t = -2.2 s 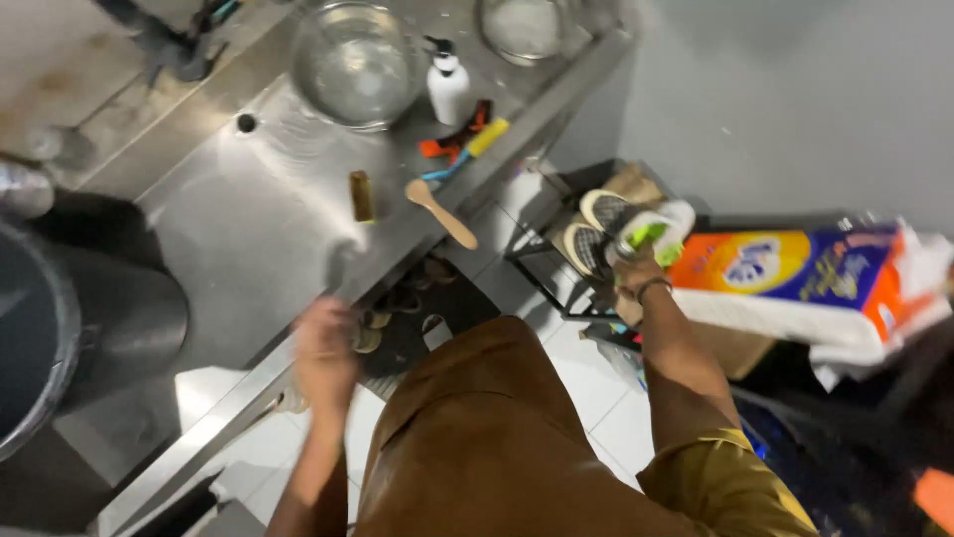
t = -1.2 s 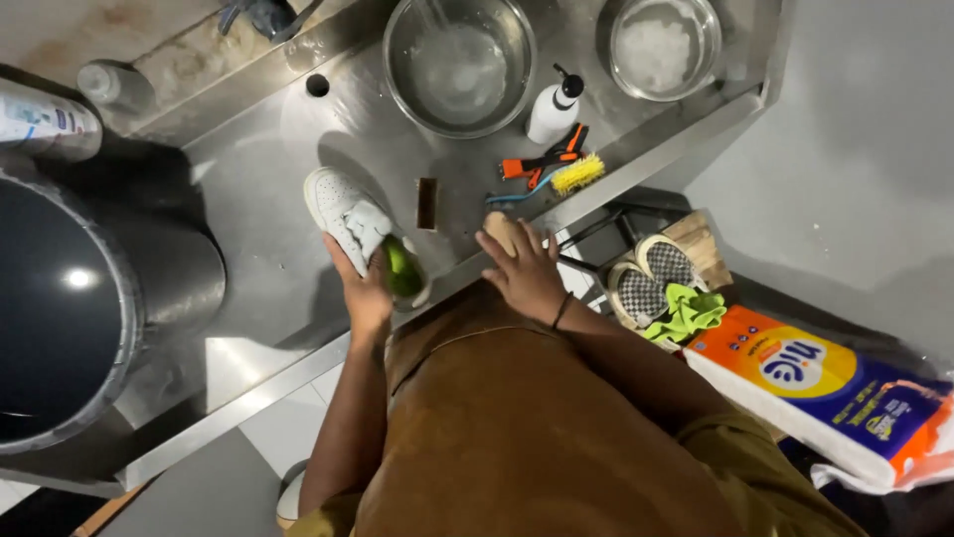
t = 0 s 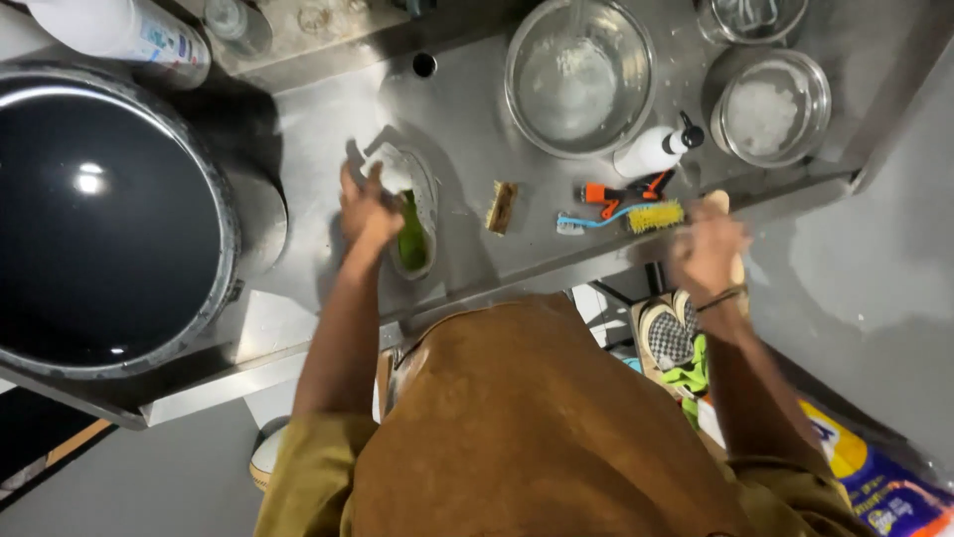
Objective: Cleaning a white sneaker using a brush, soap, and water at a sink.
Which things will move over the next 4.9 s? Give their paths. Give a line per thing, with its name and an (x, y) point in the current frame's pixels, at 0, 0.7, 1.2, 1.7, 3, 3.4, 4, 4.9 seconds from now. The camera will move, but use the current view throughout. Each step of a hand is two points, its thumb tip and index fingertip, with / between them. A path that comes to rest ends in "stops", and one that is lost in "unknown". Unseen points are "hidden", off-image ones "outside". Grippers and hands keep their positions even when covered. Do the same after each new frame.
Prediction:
white sneaker with green insole: (404, 209) (368, 221) (381, 229) (384, 224) (381, 193) (389, 187) (382, 164) (360, 179)
wooden block brush with yellow bristles: (501, 207) (501, 207) (489, 213) (569, 72) (423, 236) (563, 109) (434, 239) (422, 235)
long wooden-handled brush: (726, 231) (709, 222) stops
left hand: (397, 197)/(377, 166) (368, 244)/(326, 205) (369, 195)/(328, 189) (384, 212)/(358, 198) (370, 179)/(339, 158) (377, 152)/(348, 113) (402, 190)/(380, 160) (389, 208)/(366, 189)
right hand: (666, 234)/(682, 199) (431, 136)/(433, 143) (477, 185)/(466, 173) (559, 103)/(563, 71) (436, 236)/(416, 214) (551, 123)/(562, 93) (437, 239)/(425, 220) (399, 215)/(382, 181)

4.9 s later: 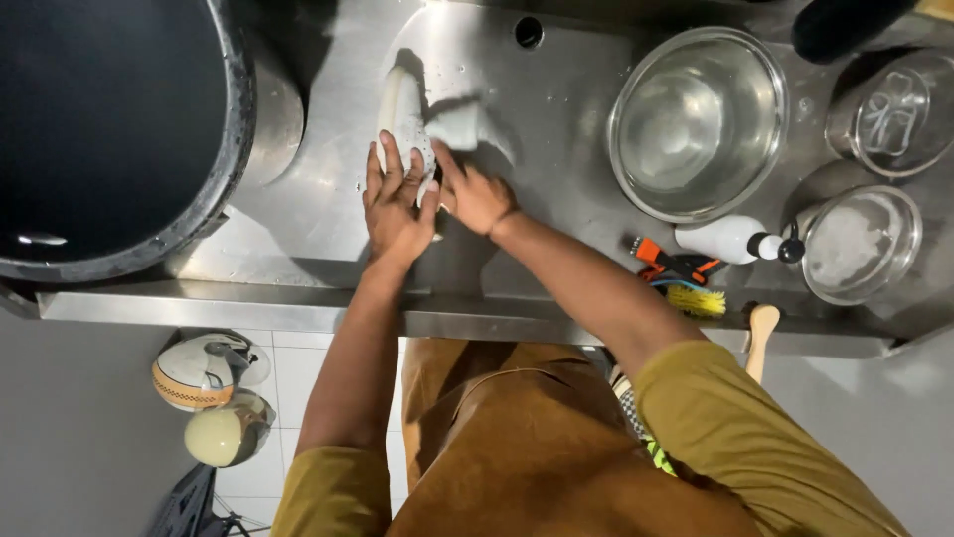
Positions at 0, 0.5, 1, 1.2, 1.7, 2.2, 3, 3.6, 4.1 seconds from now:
white sneaker with green insole: (414, 137) (419, 148) (417, 146) (409, 161) (432, 156) (441, 135) (432, 138) (435, 141) (438, 146)
wooden block brush with yellow bristles: (447, 220) (440, 215) (449, 207) (570, 187) (486, 233) (475, 223) (460, 210) (513, 217) (490, 206)
left hand: (434, 186)/(417, 152) (419, 186)/(417, 159) (419, 185)/(414, 155) (414, 189)/(410, 168) (428, 218)/(462, 179) (456, 213)/(471, 144) (448, 201)/(446, 121) (440, 197)/(441, 119) (455, 176)/(450, 128)
right hand: (439, 194)/(436, 149) (437, 195)/(432, 175) (455, 226)/(445, 198) (571, 200)/(572, 162) (505, 233)/(502, 202) (465, 203)/(467, 180) (463, 213)/(460, 187) (538, 226)/(531, 192) (508, 198)/(508, 166)

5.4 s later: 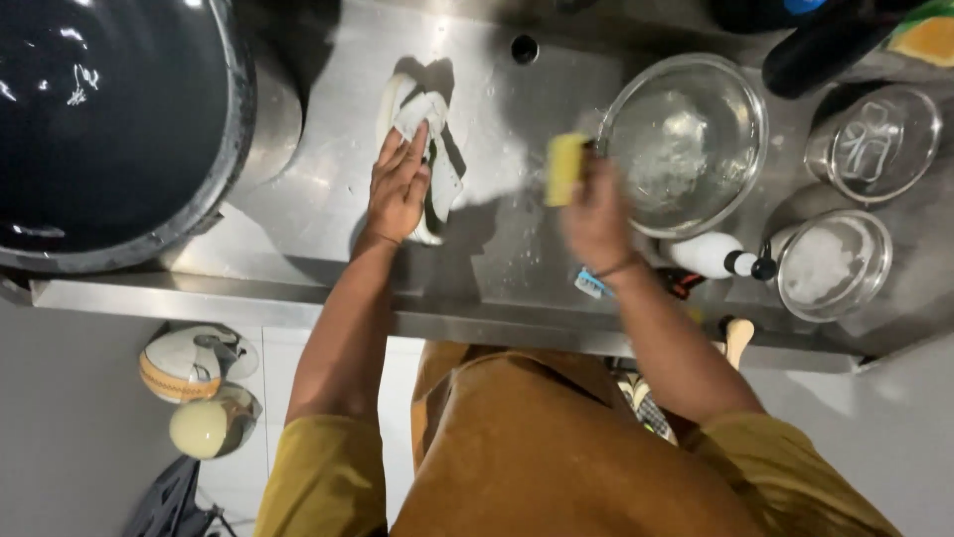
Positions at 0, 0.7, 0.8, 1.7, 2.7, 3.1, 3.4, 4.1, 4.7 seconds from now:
white sneaker with green insole: (420, 152) (455, 152) (459, 146) (466, 147) (455, 153) (467, 148) (469, 145) (437, 164) (440, 164)
wooden block brush with yellow bristles: (569, 169) (528, 215) (625, 173) (478, 229) (618, 160) (479, 207) (480, 202) (618, 187) (506, 259)
left hand: (421, 175)/(422, 135) (449, 172)/(456, 134) (474, 178)/(487, 144) (464, 179)/(478, 139) (450, 172)/(463, 136) (464, 180)/(477, 140) (464, 176)/(476, 134) (434, 171)/(433, 130) (438, 171)/(432, 129)
right hand: (564, 184)/(580, 162) (536, 225)/(549, 203) (603, 191)/(630, 171) (477, 230)/(477, 195) (605, 174)/(623, 149) (472, 217)/(481, 204) (479, 216)/(486, 206) (610, 206)/(615, 171) (509, 257)/(506, 221)

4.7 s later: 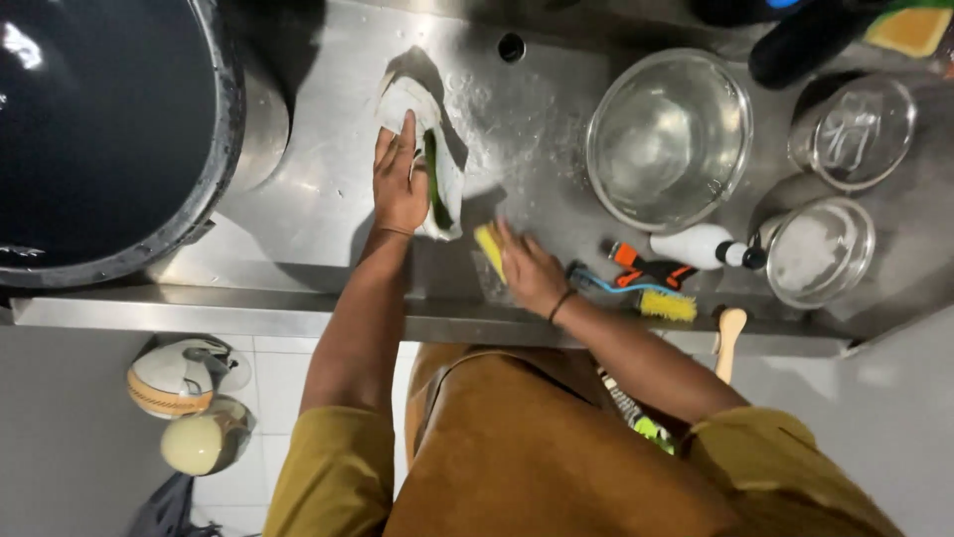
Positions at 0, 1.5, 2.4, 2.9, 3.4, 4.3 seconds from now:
white sneaker with green insole: (423, 157) (412, 135) (419, 125) (422, 125) (420, 128) (421, 173)
wooden block brush with yellow bristles: (493, 251) (613, 152) (444, 158) (449, 186) (453, 150) (490, 182)
left hand: (421, 164)/(413, 121) (403, 185)/(371, 125) (408, 159)/(397, 132) (411, 162)/(399, 132) (409, 165)/(396, 134) (399, 158)/(389, 160)
right hand: (496, 248)/(492, 213) (599, 164)/(617, 141) (432, 173)/(445, 164) (451, 184)/(466, 162) (445, 180)/(455, 169) (484, 196)/(487, 174)

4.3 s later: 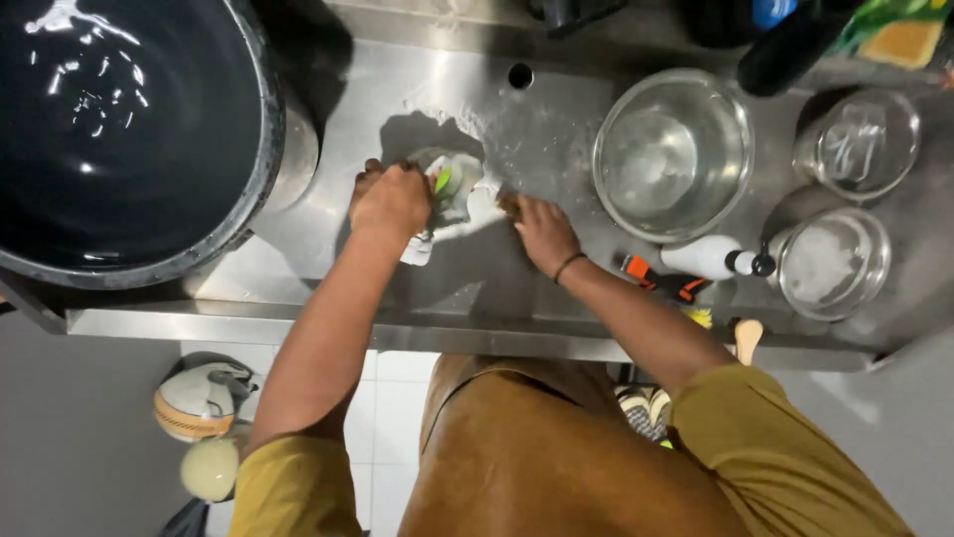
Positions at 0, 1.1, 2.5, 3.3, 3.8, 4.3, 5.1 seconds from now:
white sneaker with green insole: (444, 197) (448, 178) (425, 201) (422, 209) (442, 211) (440, 196) (437, 210)
wooden block brush with yellow bristles: (508, 204) (532, 163) (562, 150) (627, 148) (569, 176) (514, 202) (596, 173)
left hand: (424, 183)/(415, 186) (427, 153)/(424, 169) (423, 192)/(403, 183) (405, 185)/(395, 214) (456, 188)/(442, 187) (456, 181)/(445, 178) (448, 182)/(440, 182)
right hand: (502, 218)/(505, 197) (543, 184)/(551, 157) (556, 172)/(577, 140) (610, 174)/(625, 146) (469, 209)/(470, 208) (503, 204)/(499, 211) (460, 222)/(468, 200)

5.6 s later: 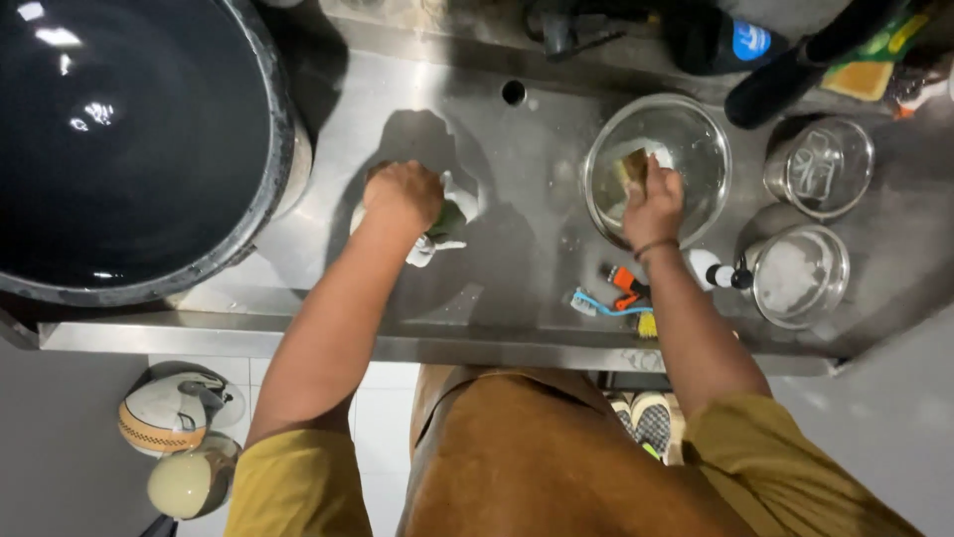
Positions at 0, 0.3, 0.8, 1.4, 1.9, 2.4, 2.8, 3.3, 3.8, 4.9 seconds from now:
white sneaker with green insole: (432, 218) (426, 220) (435, 212) (424, 218) (428, 220) (408, 235) (441, 211) (438, 217) (462, 210) (498, 190)
wooden block brush with yellow bristles: (635, 169) (589, 185) (516, 210) (637, 177) (471, 207) (560, 232) (587, 154) (534, 198) (561, 220) (668, 198)
left hand: (424, 182)/(420, 197) (440, 183)/(428, 190) (435, 180)/(424, 189) (412, 186)/(410, 196) (436, 190)/(420, 197) (399, 201)/(378, 231) (429, 209)/(414, 208) (412, 247)/(396, 225) (463, 244)/(457, 234) (524, 239)/(539, 232)
right hand: (610, 189)/(630, 159) (453, 217)/(460, 202) (519, 223)/(512, 198) (605, 203)/(619, 185) (485, 221)/(481, 201) (578, 232)/(588, 206) (583, 167)/(597, 136) (546, 212)/(561, 187) (569, 224)/(593, 198) (651, 202)/(683, 180)

